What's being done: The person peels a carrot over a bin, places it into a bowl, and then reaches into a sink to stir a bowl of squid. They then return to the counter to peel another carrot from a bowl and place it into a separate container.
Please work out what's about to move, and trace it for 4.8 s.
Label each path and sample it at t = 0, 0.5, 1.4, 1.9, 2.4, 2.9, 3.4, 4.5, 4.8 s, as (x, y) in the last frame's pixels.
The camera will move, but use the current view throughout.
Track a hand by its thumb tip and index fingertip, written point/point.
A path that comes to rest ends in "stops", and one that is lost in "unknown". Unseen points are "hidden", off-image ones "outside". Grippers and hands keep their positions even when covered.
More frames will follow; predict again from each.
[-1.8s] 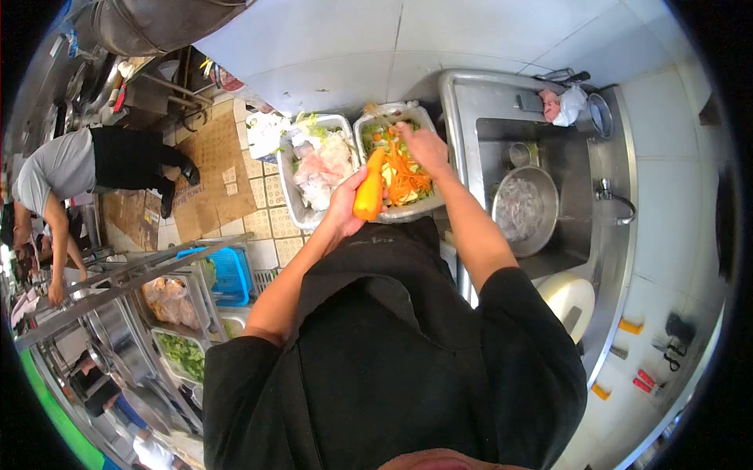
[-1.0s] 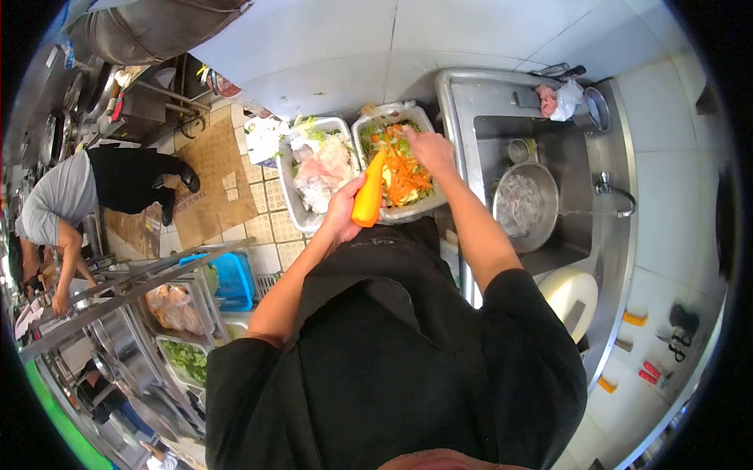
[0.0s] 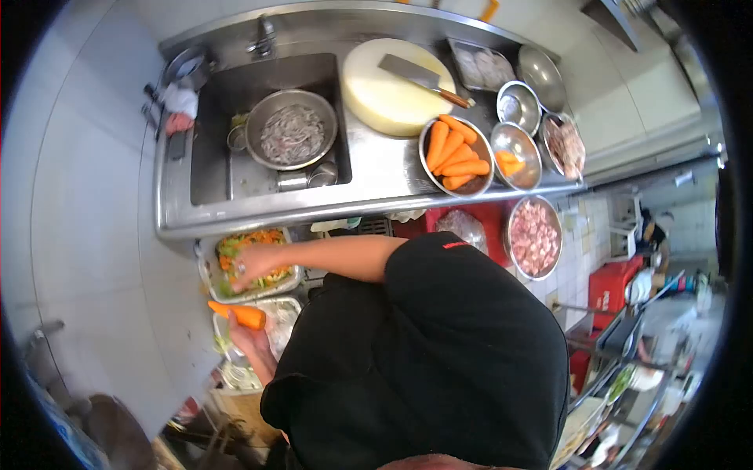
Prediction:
tapered orange carrot: (240, 314) (509, 150) (509, 150) (509, 150) (509, 150) hidden hidden hidden hidden
orange carrot: hidden hidden (444, 134) (333, 245) (265, 317) (280, 342) (245, 317) (249, 315) (254, 322)
metal vegetable peeler: (235, 270) hidden hidden (328, 228) (315, 104) (270, 11) (274, 22) (250, 306) (222, 286)
left hand: (228, 312)/(232, 303) (343, 170)/(341, 167) (304, 216)/(302, 213) (322, 260)/(306, 232) (281, 320)/(271, 319) (294, 338)/(296, 344) (260, 309)/(261, 313) (241, 324)/(246, 310) (243, 330)/(252, 315)
right hand: (238, 289)/(246, 269) (481, 146)/(476, 155) (432, 148)/(451, 144) (336, 242)/(330, 234) (303, 121)/(300, 128) (261, 22)/(267, 33) (261, 27)/(269, 34) (239, 307)/(257, 291) (214, 284)/(231, 269)

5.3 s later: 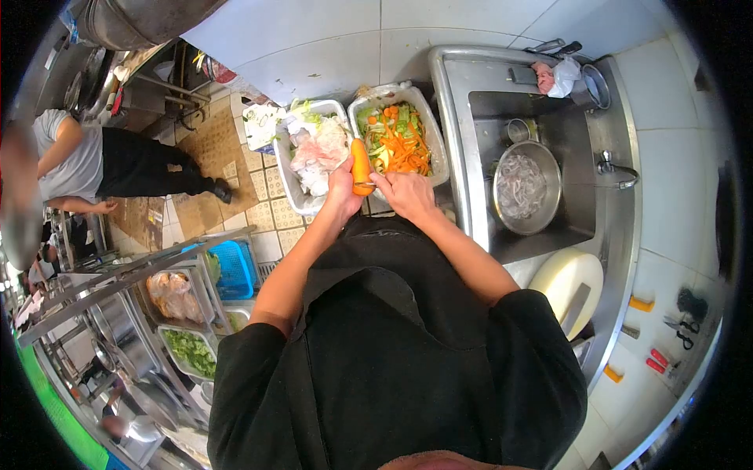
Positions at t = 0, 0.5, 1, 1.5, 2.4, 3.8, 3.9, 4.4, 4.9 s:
orange carrot: (360, 167) (369, 179) (366, 161) (363, 166) (369, 161) (372, 150) (372, 150) (370, 167) (372, 163)
metal vegetable peeler: (368, 183) (389, 128) (379, 169) (408, 106) (411, 104) (384, 141) (375, 160) (402, 103) (377, 168)
left hand: (347, 156)/(362, 157) (364, 163)/(381, 170) (358, 144)/(371, 144) (362, 147)/(375, 152) (362, 140)/(375, 145) (359, 134)/(373, 135) (359, 134)/(373, 134) (364, 146)/(380, 151) (360, 146)/(373, 145)
right hand: (374, 178)/(392, 189) (396, 121)/(411, 140) (386, 163)/(402, 177) (414, 107)/(427, 129) (415, 104)/(427, 122) (386, 138)/(402, 155) (381, 151)/(398, 168) (411, 99)/(424, 121) (383, 158)/(399, 171)

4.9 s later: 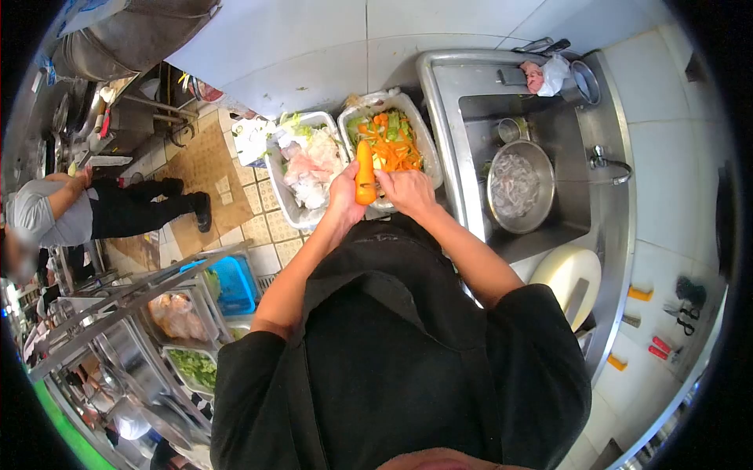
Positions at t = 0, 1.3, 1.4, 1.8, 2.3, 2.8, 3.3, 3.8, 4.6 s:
orange carrot: (365, 173) (358, 169) (359, 167) (365, 184) (335, 169) (500, 388) (500, 388) (500, 388) hidden
orange carrot: hidden hidden hidden hidden hidden (520, 376) (516, 369) (549, 327) (348, 184)
metal vegetable peeler: (372, 184) (378, 154) (365, 187) (401, 131) (468, 235) (509, 317) (529, 367) (570, 338) (379, 199)
left hand: (353, 162)/(367, 160) (346, 160)/(363, 163) (346, 157)/(362, 158) (366, 183)/(367, 166) (356, 184)/(358, 171) (492, 286)/(494, 279) (498, 273)/(498, 262) (457, 262)/(459, 251) (339, 169)/(358, 173)
right hand: (378, 174)/(394, 185) (380, 153)/(398, 169) (370, 179)/(389, 189) (405, 128)/(421, 147) (407, 175)/(398, 192) (516, 371)/(509, 369) (525, 360)/(521, 370) (552, 322)/(563, 328) (374, 206)/(387, 206)

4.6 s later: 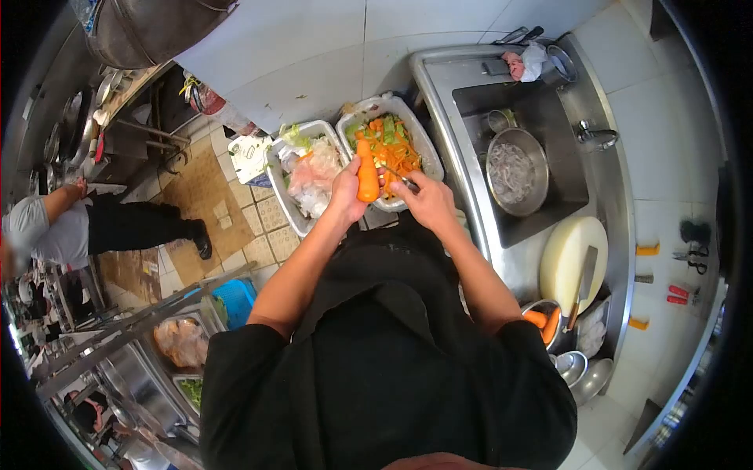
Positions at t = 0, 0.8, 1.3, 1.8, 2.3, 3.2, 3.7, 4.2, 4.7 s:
orange carrot: (366, 170) (379, 168) (390, 180) (377, 165) (387, 162) (378, 160) (376, 166) (375, 158) (377, 156)
metal vegetable peeler: (400, 177) (394, 178) (395, 154) (409, 134) (399, 175) (390, 173) (398, 112) (386, 168) (398, 130)
left hand: (355, 157)/(373, 161) (364, 158)/(376, 158) (379, 166)/(390, 171) (367, 154)/(379, 157) (374, 151)/(387, 153) (364, 150)/(376, 150) (367, 155)/(379, 159) (361, 149)/(373, 149) (367, 148)/(378, 150)
right hand: (397, 184)/(408, 185) (402, 179)/(416, 184) (398, 149)/(410, 165) (416, 128)/(430, 145) (406, 166)/(421, 180) (397, 164)/(413, 177) (408, 107)/(421, 129) (392, 159)/(408, 173) (402, 127)/(416, 147)

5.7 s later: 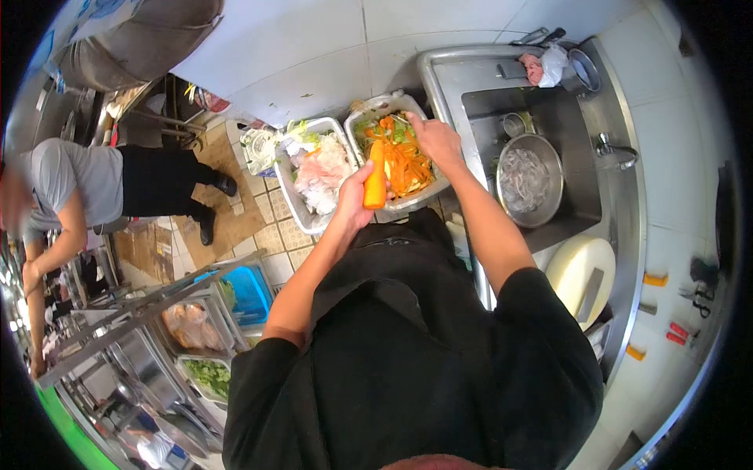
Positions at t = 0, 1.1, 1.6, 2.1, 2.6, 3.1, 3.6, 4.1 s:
orange carrot: (375, 176) (367, 170) (371, 181) (370, 172) (367, 167) (370, 181) (497, 208) (520, 402)
metal vegetable peeler: (402, 120) (375, 187) (400, 119) (383, 168) (377, 180) (412, 118) hidden hidden
left hand: (368, 163)/(380, 167) (354, 160)/(367, 159) (362, 168)/(377, 169) (360, 162)/(374, 164) (356, 157)/(371, 159) (363, 172)/(369, 164) (465, 193)/(473, 189) (459, 209)/(459, 207)
right hand: (410, 115)/(424, 136) (380, 180)/(401, 192) (407, 114)/(423, 136) (382, 165)/(402, 181) (381, 173)/(405, 187) (419, 114)/(434, 135) (474, 229)/(482, 217) (526, 397)/(513, 404)

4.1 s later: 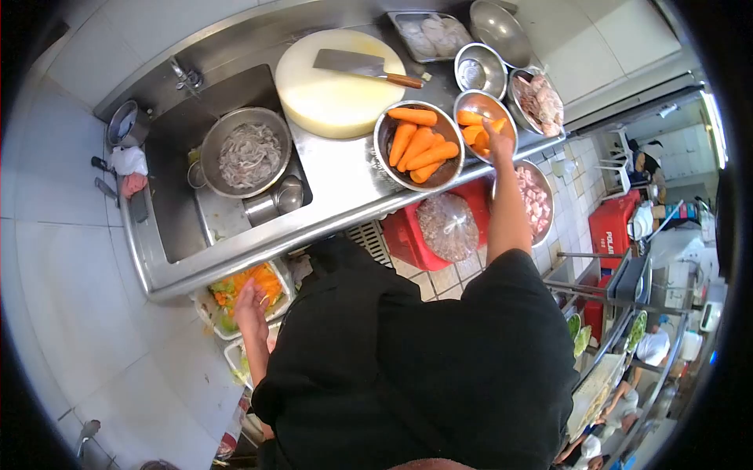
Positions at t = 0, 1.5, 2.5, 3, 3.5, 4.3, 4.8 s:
orange carrot: (433, 155) (263, 317) (260, 329) (257, 326) (252, 328) (248, 332) (258, 322)
metal vegetable peeler: hidden (239, 352) (209, 328) (247, 362) (200, 345) (194, 342) (214, 345)
left hand: (248, 288)/(251, 279) (238, 356)/(238, 343) (236, 366)/(238, 354) (234, 365)/(234, 354) (225, 371)/(228, 358) (224, 373)/(226, 361) (228, 367)/(229, 354)
right hand: (483, 124)/(495, 136) (240, 352)/(244, 334) (202, 326)/(213, 303) (237, 364)/(246, 341) (195, 347)/(209, 325) (190, 345)/(204, 322) (210, 350)/(223, 325)

